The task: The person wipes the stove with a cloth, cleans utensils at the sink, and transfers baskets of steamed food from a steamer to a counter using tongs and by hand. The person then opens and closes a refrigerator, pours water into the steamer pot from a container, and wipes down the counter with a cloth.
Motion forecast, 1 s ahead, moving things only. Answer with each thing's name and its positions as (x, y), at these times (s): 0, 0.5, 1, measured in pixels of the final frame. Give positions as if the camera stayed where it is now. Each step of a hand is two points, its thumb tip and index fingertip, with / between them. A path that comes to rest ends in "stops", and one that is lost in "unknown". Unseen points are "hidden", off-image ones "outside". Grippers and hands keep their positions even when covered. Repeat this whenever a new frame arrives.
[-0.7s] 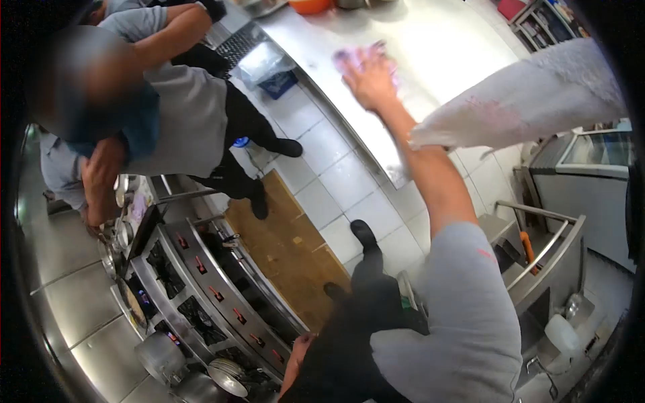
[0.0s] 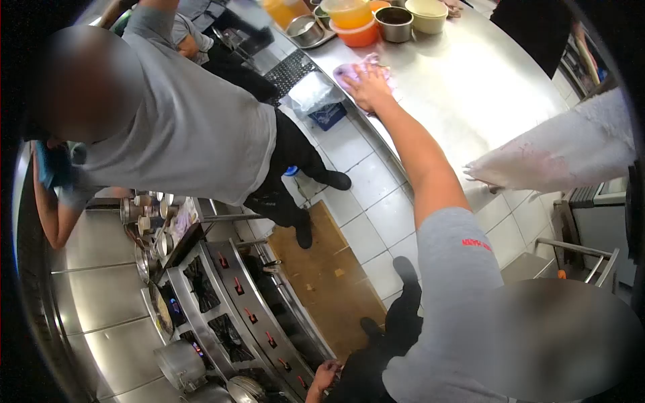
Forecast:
light purple cloth: (361, 74) (439, 215) (310, 371)
left hand: (337, 361)/(339, 361) (330, 358)/(331, 353) (321, 392)/(330, 383)
right hand: (354, 90)/(351, 75) (441, 234)/(438, 217) (315, 377)/(305, 366)

